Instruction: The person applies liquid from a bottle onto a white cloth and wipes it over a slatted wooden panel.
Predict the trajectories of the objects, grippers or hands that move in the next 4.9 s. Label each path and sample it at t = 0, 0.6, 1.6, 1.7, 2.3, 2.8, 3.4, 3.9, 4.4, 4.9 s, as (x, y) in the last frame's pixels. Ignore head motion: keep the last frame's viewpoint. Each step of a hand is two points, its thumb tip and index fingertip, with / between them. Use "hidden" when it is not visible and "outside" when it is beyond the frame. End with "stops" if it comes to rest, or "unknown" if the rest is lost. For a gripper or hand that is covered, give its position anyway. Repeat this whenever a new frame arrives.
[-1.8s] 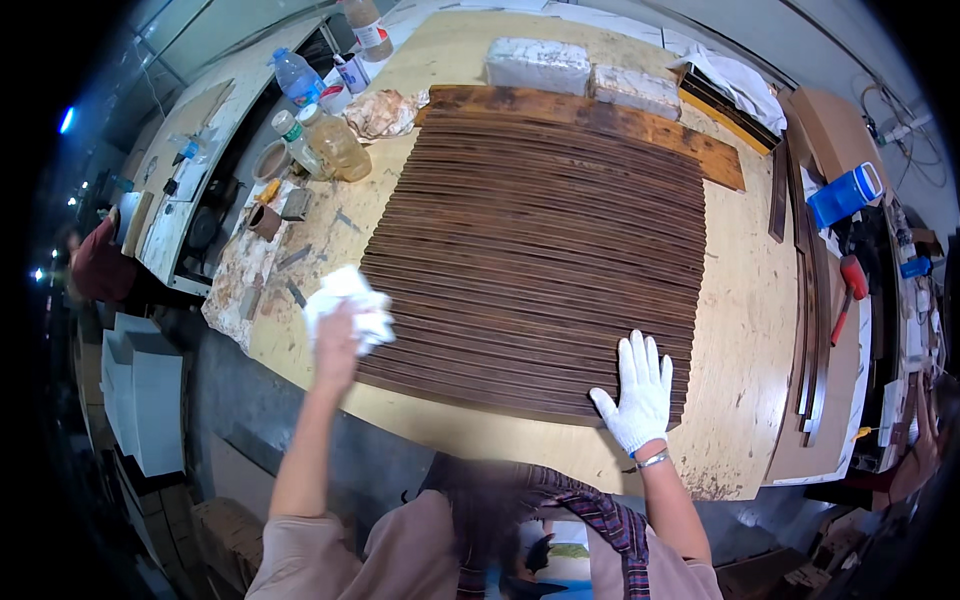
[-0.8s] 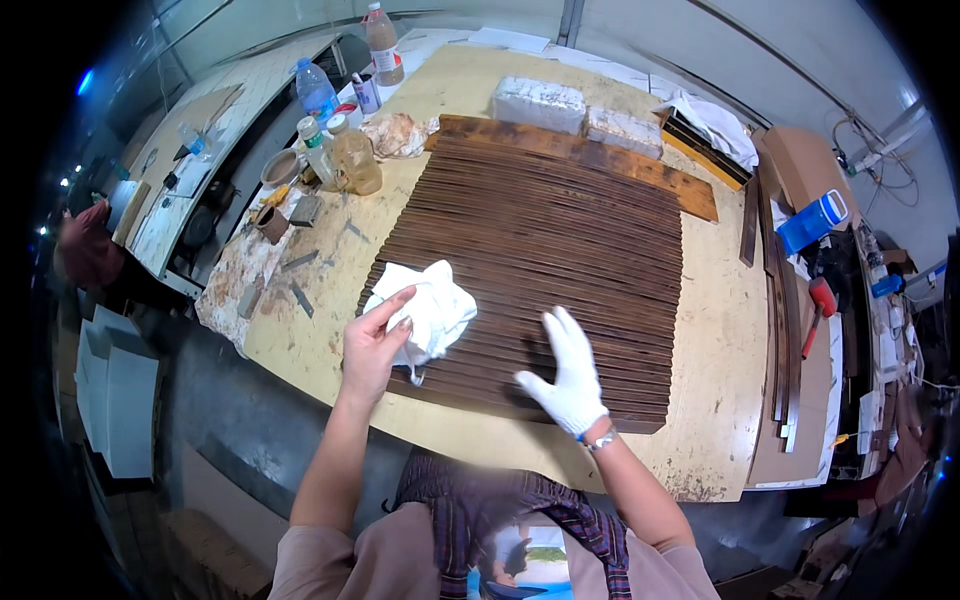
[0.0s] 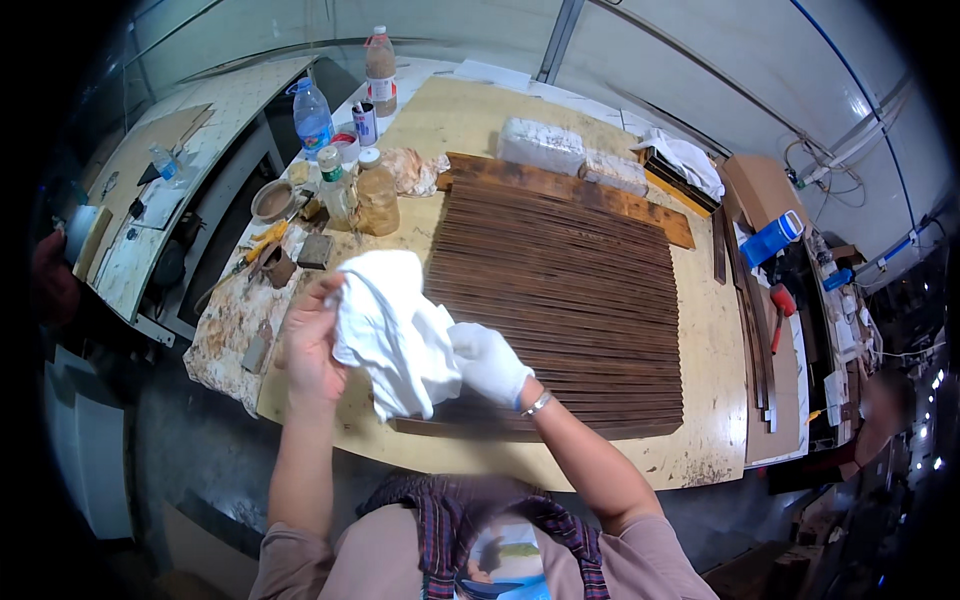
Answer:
white cloth: (393, 333) (398, 332) (387, 251) (386, 252) (380, 277) (361, 296) (368, 298) (370, 288) (386, 305) (378, 332)
white-capped bottle of amber liquid: (375, 195) (375, 195) (375, 195) (375, 195) (375, 195) (375, 198) (392, 224) (415, 213) stops
left hand: (335, 306)/(337, 278) (390, 337)/(392, 349) (349, 252)/(359, 242) (352, 263)/(358, 252) (378, 295)/(365, 262) (340, 285)/(350, 270) (339, 269)/(351, 259) (348, 269)/(355, 253) (374, 307)/(380, 292) (414, 381)/(430, 356)
right hand: (440, 364)/(437, 361) (428, 341)/(427, 348) (431, 218)/(425, 220) (434, 217)/(428, 221) (408, 219)/(411, 232) (374, 224)/(396, 185) (414, 238)/(395, 216) (433, 229)/(421, 206) (402, 237)/(424, 194) (551, 327)/(563, 274)

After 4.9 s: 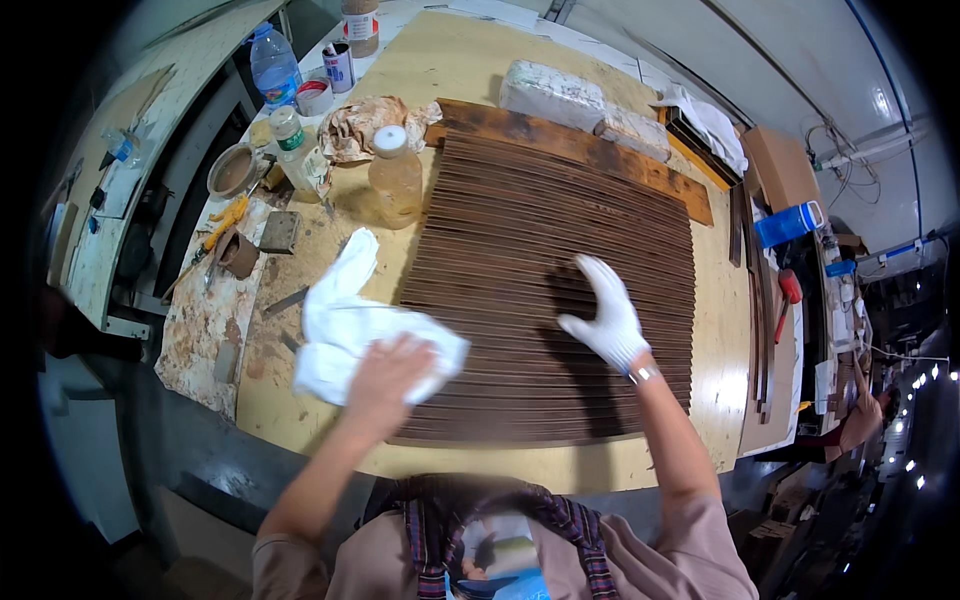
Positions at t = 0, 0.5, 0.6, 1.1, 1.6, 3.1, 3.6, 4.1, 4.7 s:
white cloth: (360, 330) (392, 367) (345, 363) (410, 385) (423, 380) (397, 408) (341, 407) (384, 360) (335, 377)
left hand: (405, 386)/(422, 357) (454, 426)/(470, 397) (433, 412)/(436, 377) (495, 409)/(506, 379) (493, 405)/(512, 378) (466, 427)/(477, 388) (405, 411)/(410, 374) (438, 432)/(442, 405) (406, 419)/(410, 382)
right hand: (562, 322)/(580, 260) (602, 445)/(629, 383) (602, 444)/(628, 384) (598, 442)/(623, 384) (599, 442)/(624, 384) (598, 441)/(624, 385) (598, 442)/(623, 385) (592, 438)/(617, 370) (592, 433)/(616, 364)

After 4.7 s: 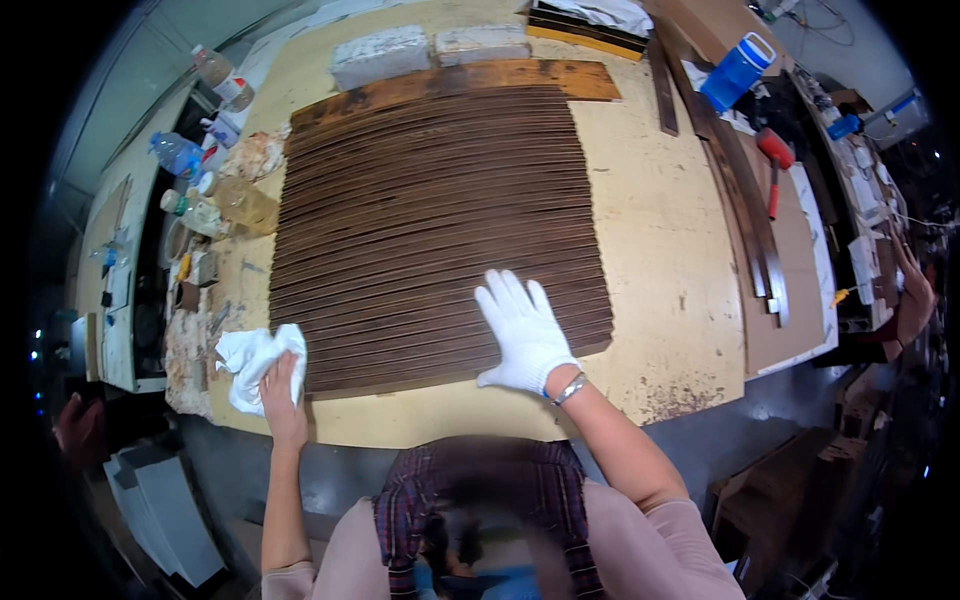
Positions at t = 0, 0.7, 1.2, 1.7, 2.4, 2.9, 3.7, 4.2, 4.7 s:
white cloth: (259, 363) (313, 372) (305, 410) (352, 425) (298, 419) (229, 329) stops
panel of dark wooden slats: (438, 228) (417, 236) (414, 233) (412, 221) (427, 236) (409, 229) (424, 247) (424, 234) (425, 232)
left hand: (306, 386)/(298, 352) (363, 397)/(355, 361) (320, 405)/(327, 408) (390, 391)/(412, 401) (277, 400)/(285, 403) (282, 359)/(272, 342) (284, 365)/(286, 356) (286, 336)/(294, 338) (289, 337)/(296, 338)
right hand: (485, 374)/(484, 288) (487, 377)/(487, 288) (487, 368)/(487, 289) (434, 163)/(449, 119) (564, 182)/(578, 147) (613, 320)/(631, 286) (637, 281)/(628, 293) (624, 257)/(619, 283) (615, 254)/(612, 283)

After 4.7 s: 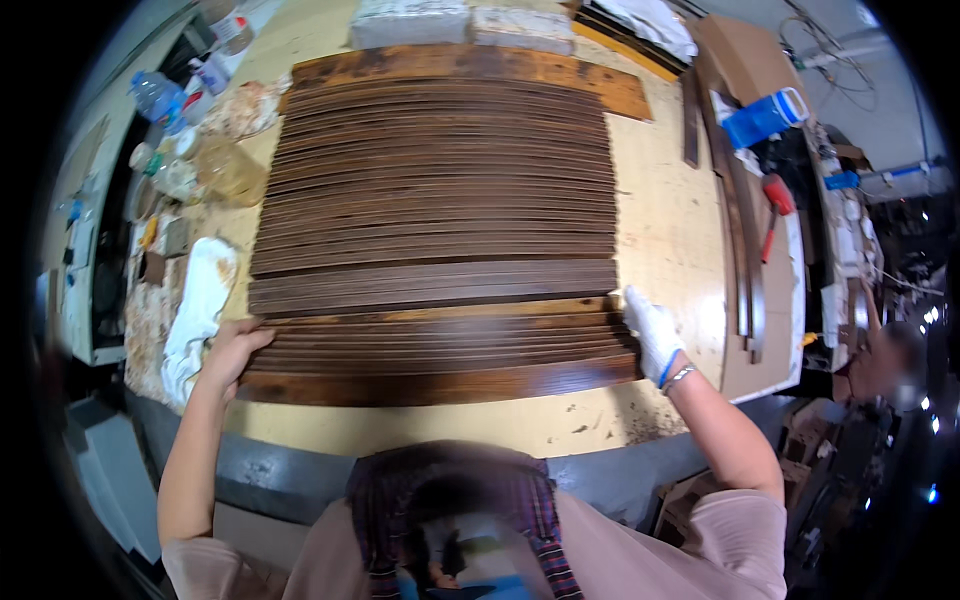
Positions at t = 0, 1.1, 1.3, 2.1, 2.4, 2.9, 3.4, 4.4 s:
left hand: (269, 334)/(275, 333) (280, 376)/(264, 334) (270, 371)/(254, 333) (249, 351)/(241, 327) (249, 364)/(242, 339) (240, 337)/(244, 323) (246, 372)/(252, 374) (231, 347)/(222, 330)
right hand: (629, 284)/(618, 309) (614, 330)/(621, 310) (614, 332)/(620, 308) (603, 328)/(614, 299) (609, 327)/(613, 304) (633, 318)/(628, 305) (601, 353)/(607, 344) (615, 348)/(647, 308)

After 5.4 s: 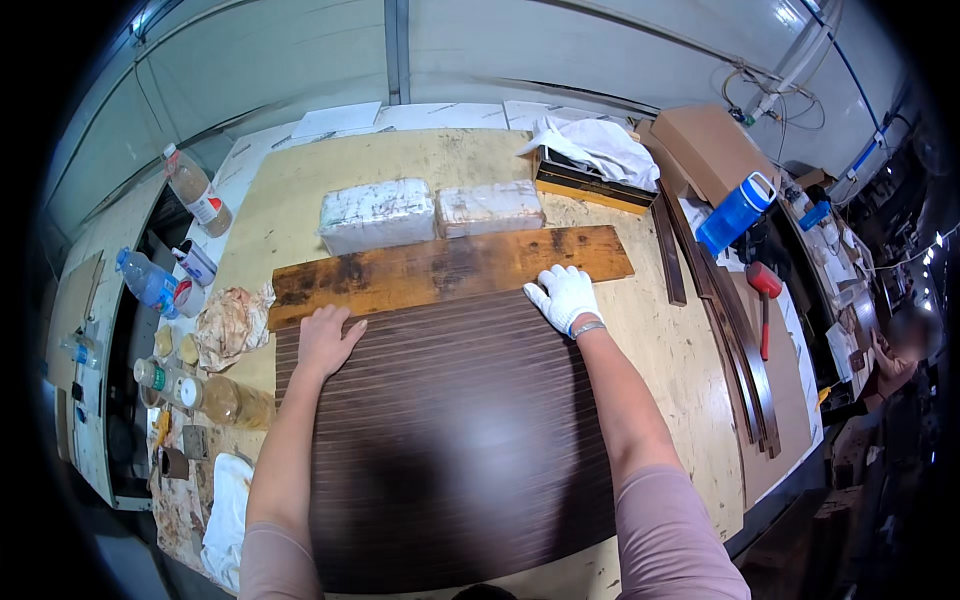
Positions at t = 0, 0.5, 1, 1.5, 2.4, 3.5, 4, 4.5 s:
white cloth: (226, 517) (226, 517) (226, 517) (229, 508) (248, 505) (247, 510) (238, 521) (291, 549)
white-capped bottle of amber liquid: (231, 402) (231, 402) (231, 402) (231, 402) (235, 384) (266, 445) (212, 389) (223, 413)
panel of dark wooden slats: (454, 427) (462, 440) (460, 437) (428, 450) stops
left hand: (361, 325)/(346, 319) (363, 341)/(350, 329) (289, 339)/(274, 326) (241, 521)/(236, 513) (231, 468)/(230, 466) (221, 475)/(233, 464) (210, 492)/(224, 481) (274, 528)/(295, 512)
right hand: (526, 287)/(542, 285) (550, 303)/(558, 303) (610, 291)/(580, 289) (610, 298)/(603, 294) (242, 410)/(247, 353) (282, 450)/(266, 426) (217, 426)/(215, 364) (430, 458)/(437, 397)

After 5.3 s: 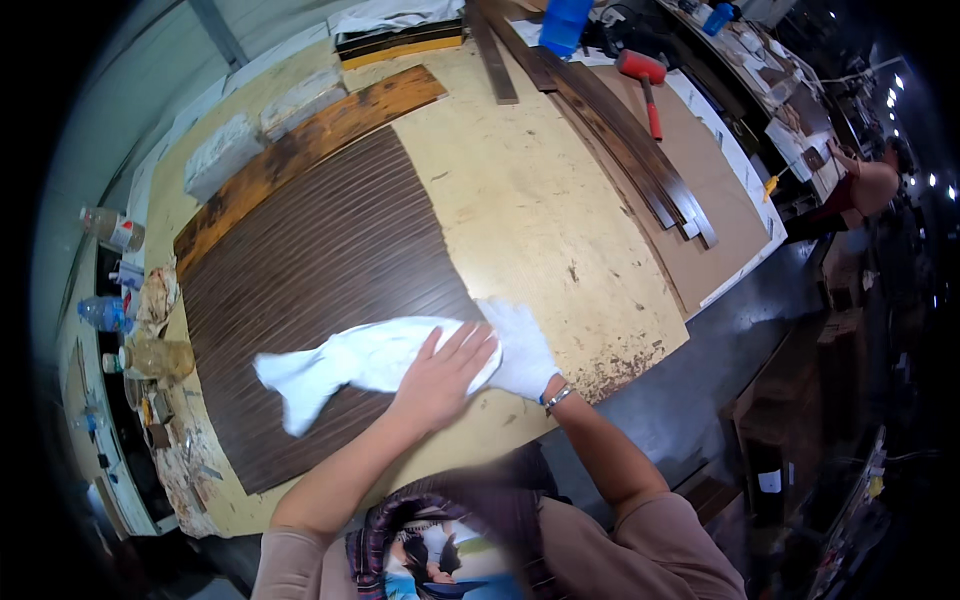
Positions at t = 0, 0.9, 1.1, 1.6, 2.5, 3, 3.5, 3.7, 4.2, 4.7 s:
white cloth: (375, 360) (379, 337) (350, 373) (317, 291) (338, 362) (320, 349) (217, 473) (289, 417) (311, 312) (304, 282)
left hand: (458, 395)/(479, 352) (481, 379)/(484, 329) (442, 400)/(447, 354) (419, 311)/(420, 270) (409, 383)/(410, 339) (393, 386)/(374, 350) (243, 427)/(229, 417) (363, 409)/(340, 370) (382, 352)/(383, 313) (375, 332)/(379, 297)
right hand: (475, 376)/(481, 303) (479, 376)/(478, 302) (477, 377)/(478, 299) (478, 381)/(479, 300) (483, 377)/(478, 297) (447, 323)/(463, 254) (451, 313)/(463, 254) (454, 308)/(465, 252) stops

